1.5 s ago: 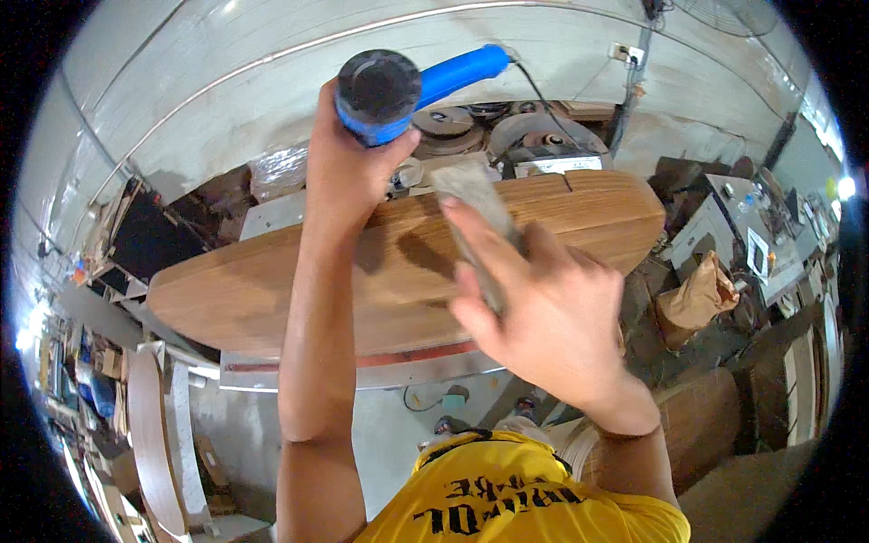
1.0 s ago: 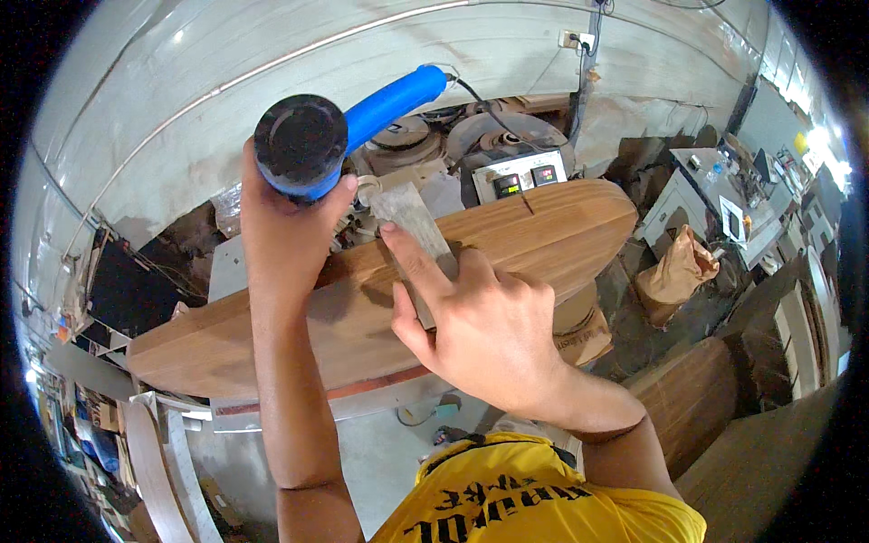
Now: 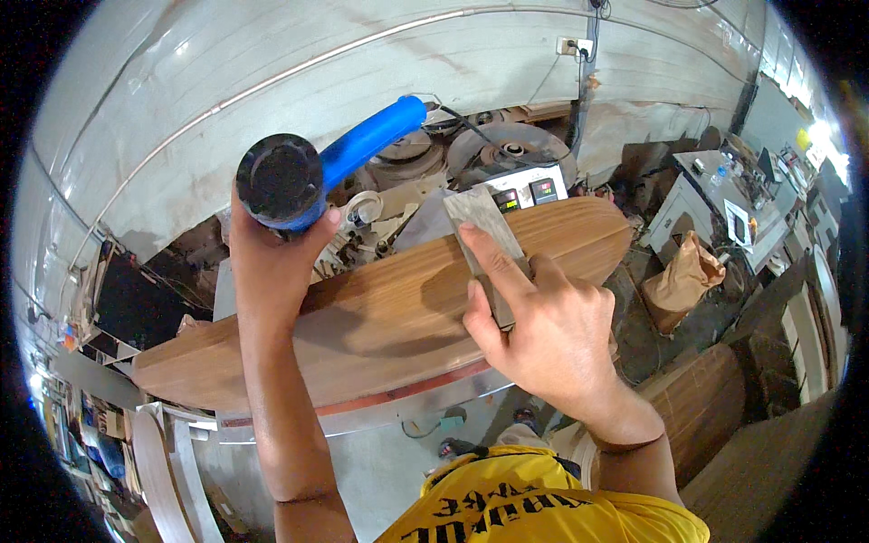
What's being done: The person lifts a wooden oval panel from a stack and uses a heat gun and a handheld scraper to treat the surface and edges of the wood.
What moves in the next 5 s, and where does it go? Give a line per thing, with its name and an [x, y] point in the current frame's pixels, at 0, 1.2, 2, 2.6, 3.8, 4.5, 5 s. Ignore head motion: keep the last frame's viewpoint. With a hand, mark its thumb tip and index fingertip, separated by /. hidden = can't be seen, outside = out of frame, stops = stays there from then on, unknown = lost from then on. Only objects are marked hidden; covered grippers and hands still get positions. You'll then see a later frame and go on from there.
blue heat gun: [299, 176] [290, 183] [285, 184] [321, 164] [291, 166] [289, 173] [278, 194]
flat grey scraper block: [486, 238] [394, 255] [488, 239] [450, 243] [470, 230] [381, 257] [437, 266]
oval wooden panel: [394, 312] [407, 306] [402, 313] [363, 326] [390, 315] [400, 305] [403, 318]
left hand: [339, 215]/[290, 167] [331, 219]/[289, 179] [331, 222]/[285, 180] [350, 203]/[300, 160] [334, 203]/[285, 156] [333, 211]/[285, 168] [325, 227]/[283, 188]
right hand: [488, 291]/[477, 227] [395, 312]/[387, 247] [494, 299]/[477, 234] [449, 295]/[435, 233] [469, 265]/[466, 220] [381, 323]/[373, 253] [448, 331]/[425, 254]

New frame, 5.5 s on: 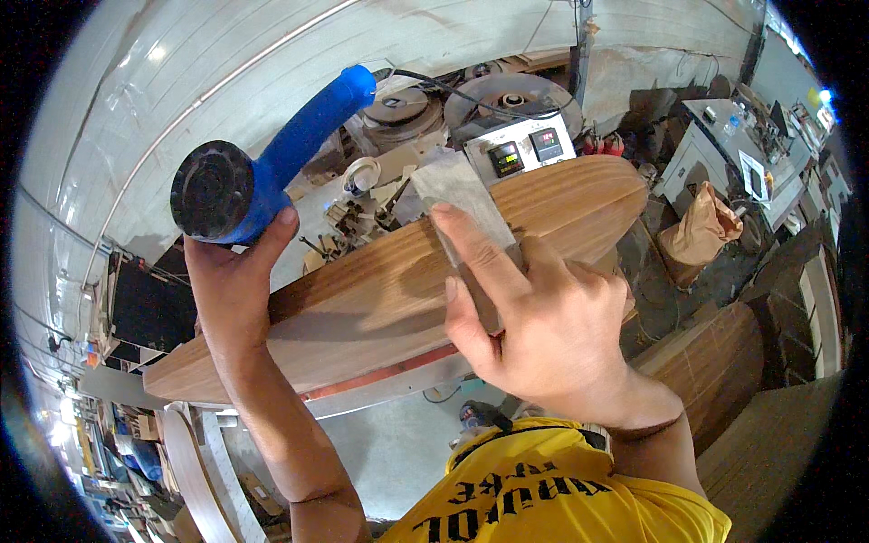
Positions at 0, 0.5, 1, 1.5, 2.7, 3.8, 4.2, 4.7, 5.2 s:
blue heat gun: [240, 187] [252, 177] [243, 180] [246, 175] [236, 165] [241, 156] [253, 151] [263, 148] [261, 142]
flat grey scraper block: [464, 217] [412, 227] [385, 233] [469, 205] [328, 234] [445, 391] [503, 340] hidden hidden
oval wooden panel: [396, 292] [374, 301] [382, 293] [371, 297] [393, 272] [395, 288] [383, 290] [380, 298] [364, 306]
left hand: [291, 214]/[244, 181] [304, 205]/[254, 168] [295, 207]/[246, 173] [298, 208]/[249, 170] [290, 192]/[246, 156] [293, 178]/[248, 142] [306, 177]/[255, 140] [308, 181]/[257, 138] [308, 174]/[257, 135]
right hand: [472, 290]/[451, 210] [421, 291]/[407, 217] [392, 304]/[372, 229] [484, 262]/[465, 196] [340, 301]/[344, 234] [477, 400]/[459, 360] [514, 352]/[504, 329] [468, 173]/[427, 151] [529, 199]/[514, 182]

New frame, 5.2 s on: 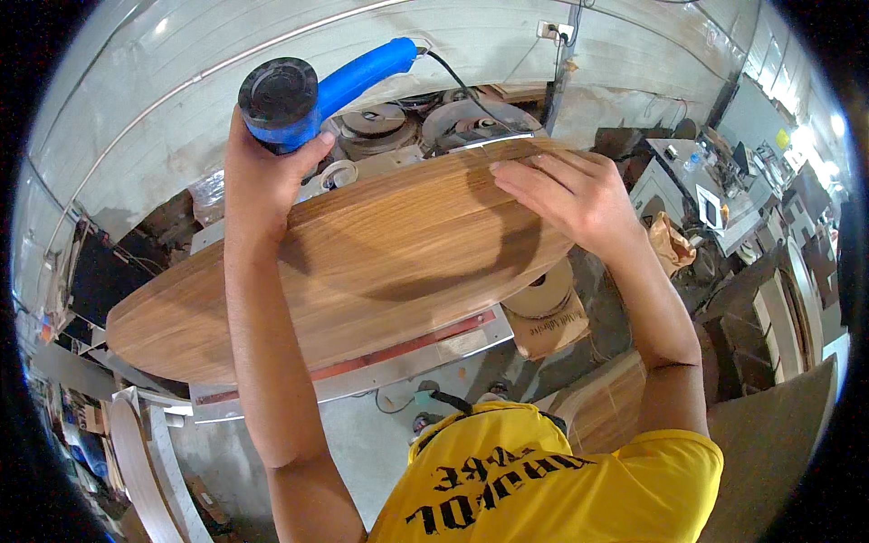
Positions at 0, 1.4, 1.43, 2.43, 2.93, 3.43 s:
blue heat gun: [296, 100] [306, 101] [306, 99] [698, 98] hidden hidden
oval wooden panel: [367, 265] [356, 261] [360, 257] [432, 251] [451, 251] [433, 257]
left hand: [333, 138]/[292, 95] [343, 135]/[299, 91] [342, 134]/[298, 90] [468, 182]/[446, 134] [469, 144]/[456, 124] [454, 155]/[452, 131]
right hand: [519, 186]/[512, 167] [367, 83]/[327, 39] [369, 86]/[323, 46] [661, 32]/[673, 38] unknown

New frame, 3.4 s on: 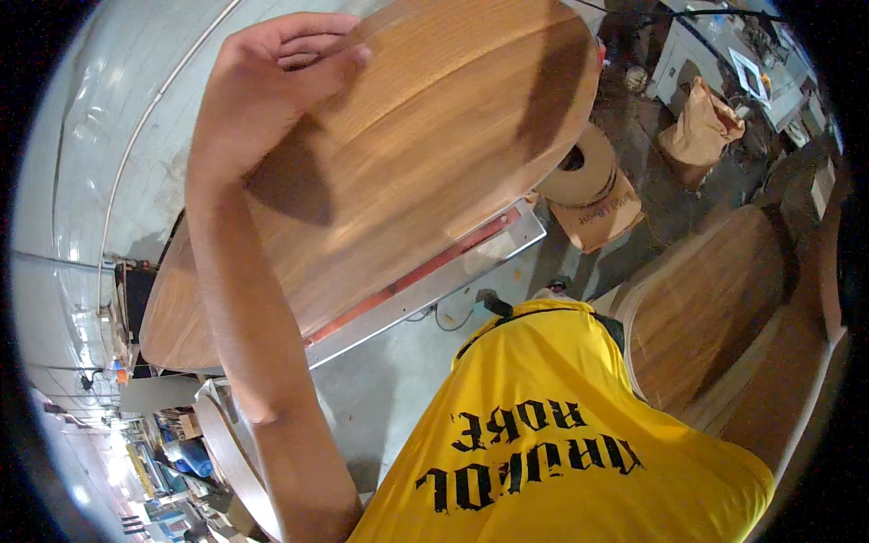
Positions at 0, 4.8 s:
oval wooden panel: [380, 176] [333, 177]
left hand: [357, 56]/[354, 31] [299, 67]/[285, 42]

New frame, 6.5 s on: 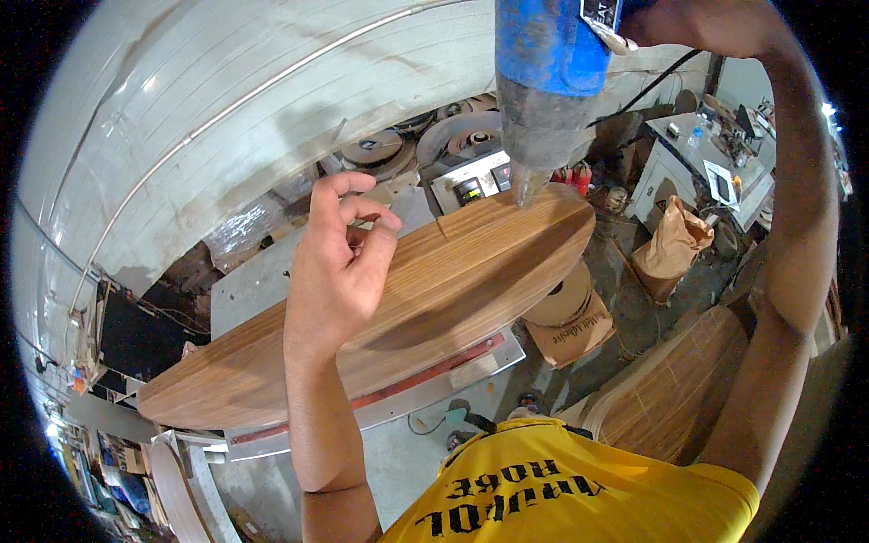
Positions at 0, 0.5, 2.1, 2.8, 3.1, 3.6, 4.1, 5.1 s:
blue heat gun: [550, 68] [484, 67] [495, 74] [559, 68] [535, 63] [530, 74] [560, 75] [696, 323]
oval wooden panel: [383, 310] [388, 313] [401, 312] [405, 301] [403, 301] [404, 303] [407, 303] [411, 274]
left hand: [378, 224]/[369, 185] [388, 224]/[371, 187] [375, 211]/[362, 182] [383, 208]/[374, 183] [403, 218]/[398, 196] [404, 222]/[396, 191] [398, 220]/[392, 191] [282, 184]/[281, 170]
right hand: [630, 50]/outside [587, 35]/outside [612, 51]/[588, 5] [624, 56]/[605, 16] [612, 56]/[589, 16] [618, 59]/[595, 14] [635, 66]/[609, 16] [687, 302]/[678, 313]

